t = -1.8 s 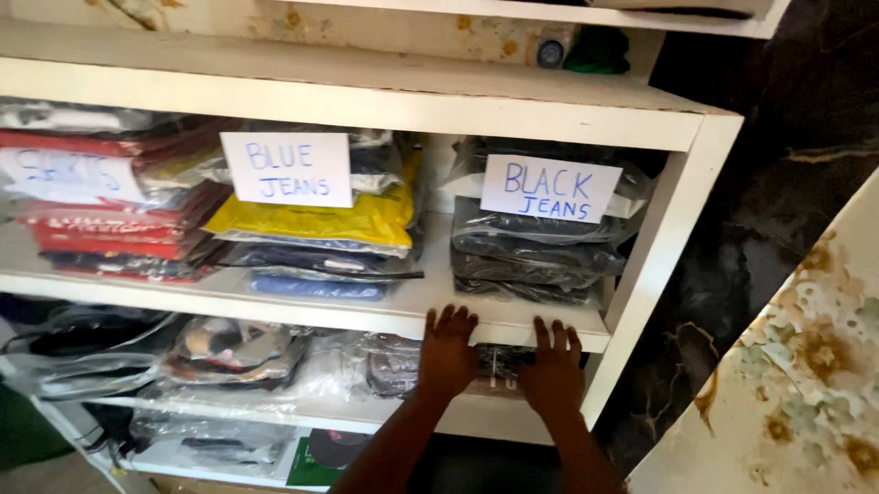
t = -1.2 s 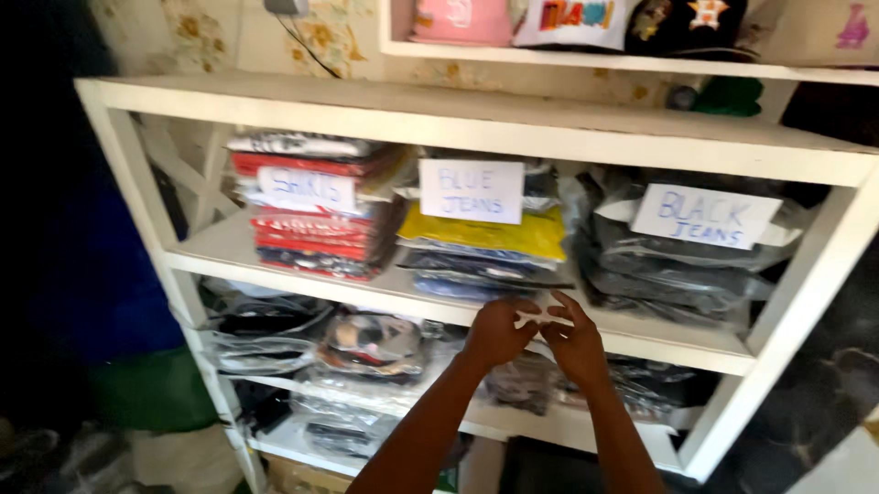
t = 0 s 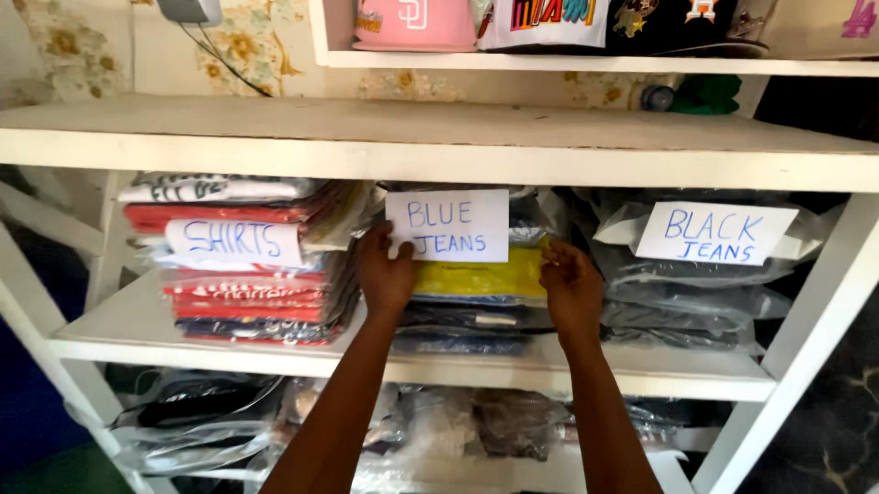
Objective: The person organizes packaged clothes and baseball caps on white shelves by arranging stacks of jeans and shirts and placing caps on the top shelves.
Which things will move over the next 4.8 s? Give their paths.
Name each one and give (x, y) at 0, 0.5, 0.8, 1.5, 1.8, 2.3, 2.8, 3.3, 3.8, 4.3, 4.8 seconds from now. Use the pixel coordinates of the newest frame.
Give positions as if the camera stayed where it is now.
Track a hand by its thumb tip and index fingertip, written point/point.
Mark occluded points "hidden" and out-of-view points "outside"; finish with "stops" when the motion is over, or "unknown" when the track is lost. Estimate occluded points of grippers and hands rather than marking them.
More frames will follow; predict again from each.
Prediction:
left hand: (407, 246)/(391, 228) (398, 232)/(386, 215) (400, 224)/(390, 207) (409, 227)/(392, 209) (410, 219)/(387, 194) (403, 215)/(388, 192) (397, 222)/(373, 194) (379, 228)/(364, 199) (260, 216)/(266, 203) (163, 214)/(142, 198) (149, 226)/(115, 209)
right hand: (546, 268)/(551, 247) (544, 253)/(550, 236) (542, 250)/(546, 233) (535, 247)/(556, 235) (547, 233)/(567, 221) (549, 235)/(555, 222) (551, 241)/(554, 232) (524, 247)/(525, 241) (390, 230)/(388, 227) (348, 243)/(357, 217) (344, 253)/(351, 222)

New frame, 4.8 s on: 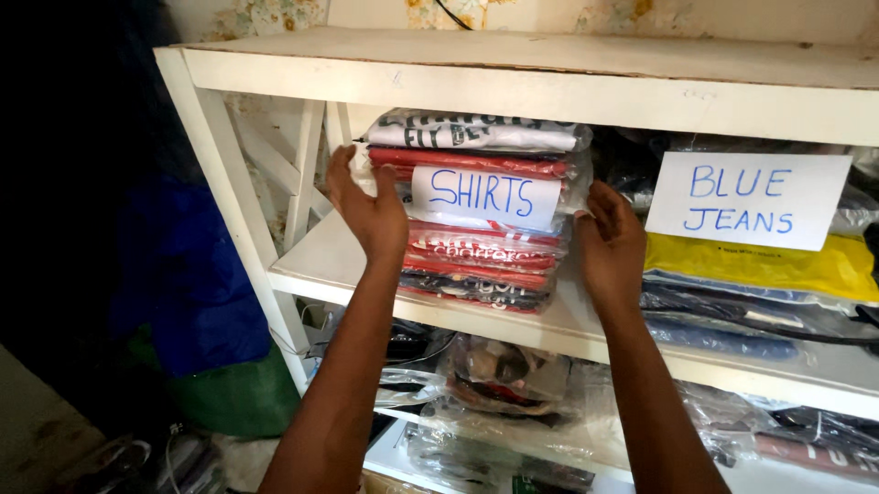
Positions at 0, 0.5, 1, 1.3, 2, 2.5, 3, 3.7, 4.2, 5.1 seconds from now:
left hand: (384, 169)/(354, 149) (389, 189)/(365, 170) (390, 194)/(370, 174) (392, 192)/(370, 177) (414, 189)/(410, 187) (495, 182)/(496, 182) (848, 155)/(816, 63) outside unknown
right hand: (584, 222)/(595, 186) (577, 241)/(605, 205) (567, 244)/(588, 210) (569, 234)/(590, 204) (589, 232)/(596, 220) (662, 235)/(662, 219) outside unknown

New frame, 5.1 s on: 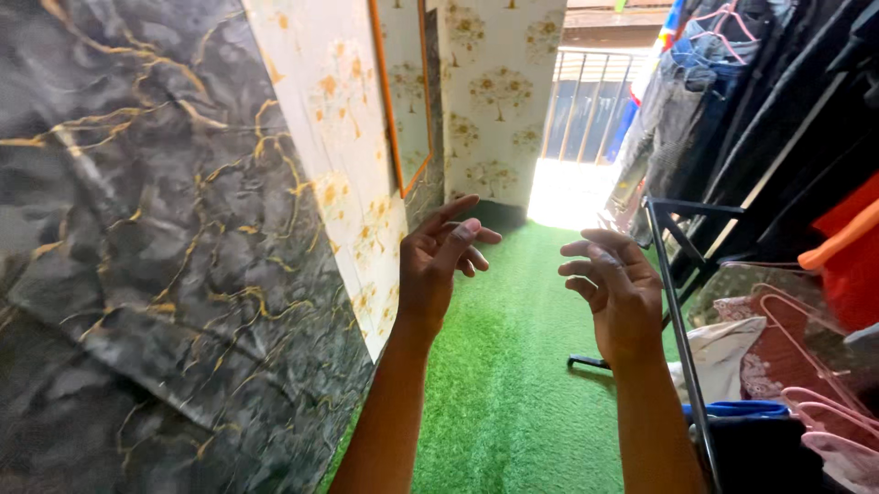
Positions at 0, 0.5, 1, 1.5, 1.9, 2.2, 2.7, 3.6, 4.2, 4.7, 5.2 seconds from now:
left hand: (472, 224)/(476, 199) (540, 186)/(554, 154) (699, 227)/(746, 178) unknown
right hand: (593, 251)/(586, 234) (717, 241)/(711, 217) outside unknown

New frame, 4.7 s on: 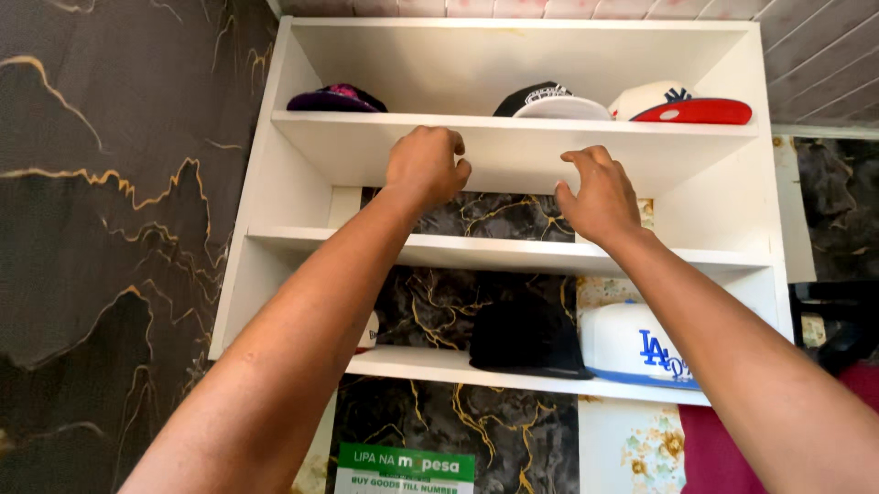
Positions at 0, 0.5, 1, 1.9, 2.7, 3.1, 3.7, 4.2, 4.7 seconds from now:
cream NY baseball cap with navy brim: (670, 106) (640, 104) (633, 94) outside hidden hidden hidden hidden hidden
left hand: (463, 166)/(458, 153) (465, 147)/(461, 136) (528, 177)/(525, 166) outside unknown
right hand: (561, 187)/(565, 158) (594, 143)/(603, 118) (689, 157)/(694, 122) unknown

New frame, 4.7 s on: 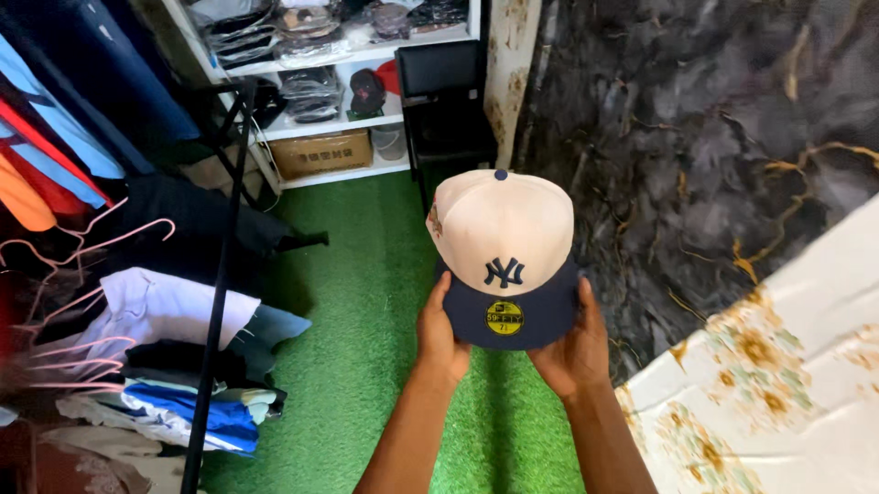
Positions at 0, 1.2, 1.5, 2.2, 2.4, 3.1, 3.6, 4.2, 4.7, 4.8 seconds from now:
cream NY baseball cap with navy brim: (503, 255) (424, 68) (411, 45) outside outside outside outside outside outside outside
left hand: (445, 276)/(465, 268) (405, 86)/(410, 85) (394, 59)/(401, 59) outside outside outside outside outside outside outside
right hand: (576, 283)/(542, 272) (448, 81)/(440, 81) (432, 56)/(426, 56) outside outside outside outside outside outside outside

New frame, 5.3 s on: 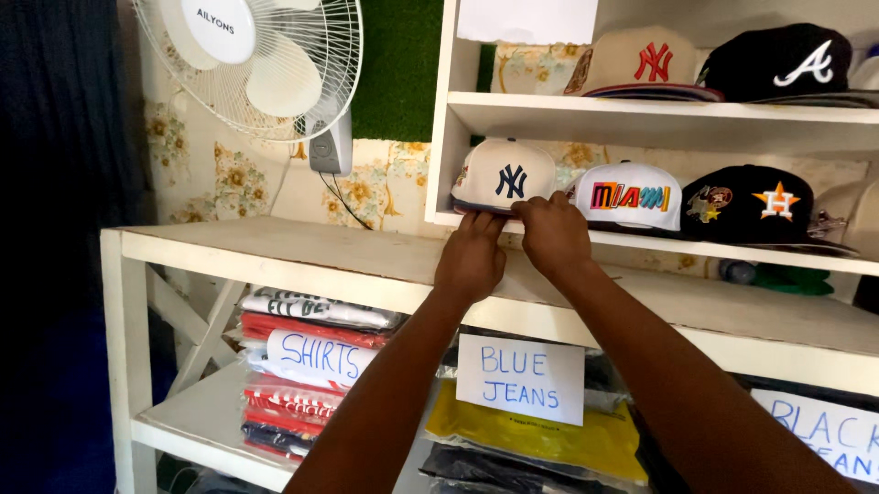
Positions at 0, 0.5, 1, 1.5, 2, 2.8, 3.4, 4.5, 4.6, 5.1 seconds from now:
left hand: (497, 251)/(506, 216) (497, 251)/(504, 221) (495, 255)/(502, 223) (490, 249)/(493, 211) (489, 248)/(484, 209) (495, 250)/(503, 212) (504, 254)/(526, 223) (766, 303)/(783, 285) (791, 283)/(804, 250) (771, 256)/(802, 239)
right hand: (533, 222)/(516, 211) (523, 224)/(518, 222) (517, 232)/(512, 225) (511, 234)/(508, 223) (509, 234)/(511, 220) (513, 242)/(515, 218) (642, 240)/(634, 227) outside outside outside

